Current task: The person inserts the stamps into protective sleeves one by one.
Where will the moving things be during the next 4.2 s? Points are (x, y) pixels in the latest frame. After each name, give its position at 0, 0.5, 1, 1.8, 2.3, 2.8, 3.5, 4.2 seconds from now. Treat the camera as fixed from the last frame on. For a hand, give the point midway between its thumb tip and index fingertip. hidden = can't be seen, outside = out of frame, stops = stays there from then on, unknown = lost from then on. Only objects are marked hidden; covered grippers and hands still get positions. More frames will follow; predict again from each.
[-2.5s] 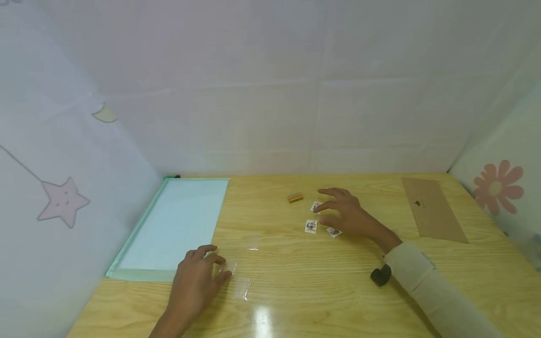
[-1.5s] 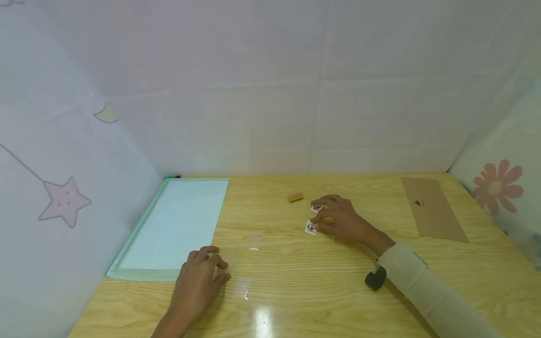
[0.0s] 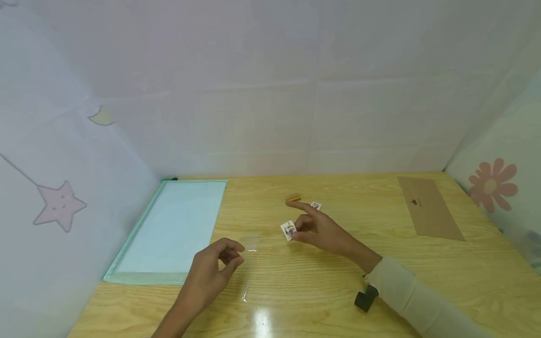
white stamp with blue picture: (288, 230) (284, 235) (281, 233) (274, 240) (272, 241) (264, 243) (259, 247) (232, 241)
clear plastic sleeve: (241, 255) (253, 250) (258, 248) (262, 248) (261, 248) (261, 246) (259, 247) (232, 241)
left hand: (236, 256) (246, 254) (249, 253) (253, 256) (253, 254) (253, 254) (253, 253) (228, 245)
right hand: (283, 222) (274, 233) (273, 238) (260, 244) (259, 244) (261, 241) (260, 246) (284, 228)

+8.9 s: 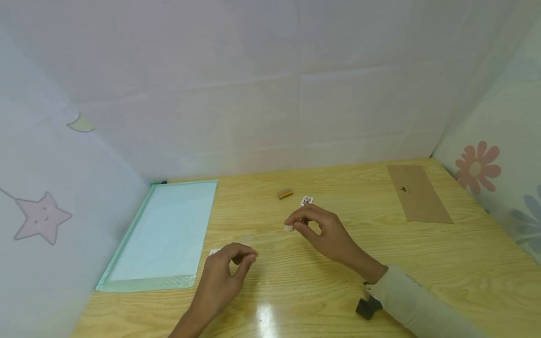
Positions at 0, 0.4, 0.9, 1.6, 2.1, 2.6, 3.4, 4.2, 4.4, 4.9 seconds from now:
white stamp with orange picture: (289, 227) (273, 235) (264, 245) (260, 248) (258, 247) (254, 251) (246, 271) stops
clear plastic sleeve: (255, 255) (255, 252) (255, 250) (255, 250) (256, 249) (254, 251) (246, 271) (244, 276) stops
left hand: (249, 259) (248, 256) (247, 256) (247, 256) (249, 256) (249, 256) (240, 272) (237, 246) (239, 242) (244, 242)
right hand: (284, 225) (271, 231) (260, 241) (257, 245) (256, 242) (253, 249) (283, 225) (309, 200) (311, 199) (301, 200)

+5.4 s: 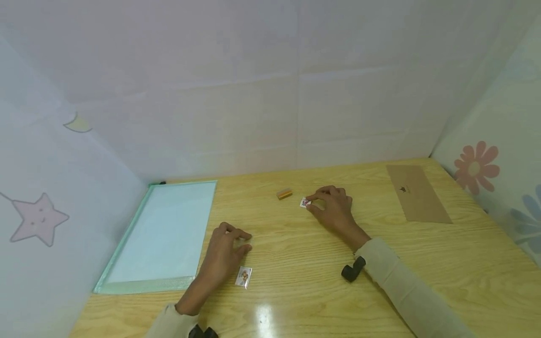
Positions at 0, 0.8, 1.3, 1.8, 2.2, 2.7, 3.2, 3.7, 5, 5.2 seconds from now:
white stamp with red picture: (305, 203) (307, 203) (293, 205) (279, 212) (277, 218) (274, 219) (273, 219) (270, 219) stops
clear plastic sleeve: (246, 241) (246, 242) (250, 235) (252, 232) (253, 229) (255, 231) (259, 234) (260, 232) stops
left hand: (244, 244) (245, 243) (249, 236) (250, 232) (247, 229) (248, 233) stops
right hand: (300, 203) (300, 203) (286, 206) (276, 207) (274, 218) (267, 212) (264, 213) (264, 219) stops

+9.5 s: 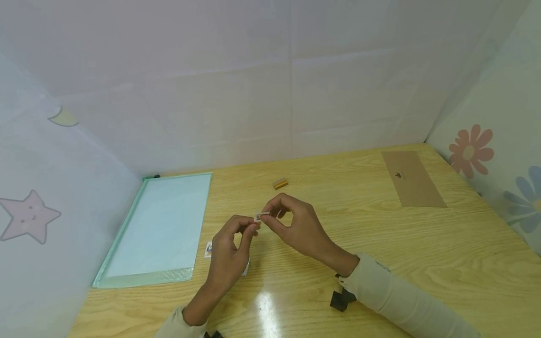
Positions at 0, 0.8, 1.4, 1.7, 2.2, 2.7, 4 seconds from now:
white stamp with red picture: (260, 217) (261, 214) (262, 213) (262, 214) (262, 214) (262, 216) (246, 232)
clear plastic sleeve: (258, 220) (259, 217) (259, 217) (259, 217) (260, 217) (261, 217) (246, 233)
right hand: (256, 217) (259, 214) (259, 214) (260, 214) (260, 214) (259, 216) (275, 203)

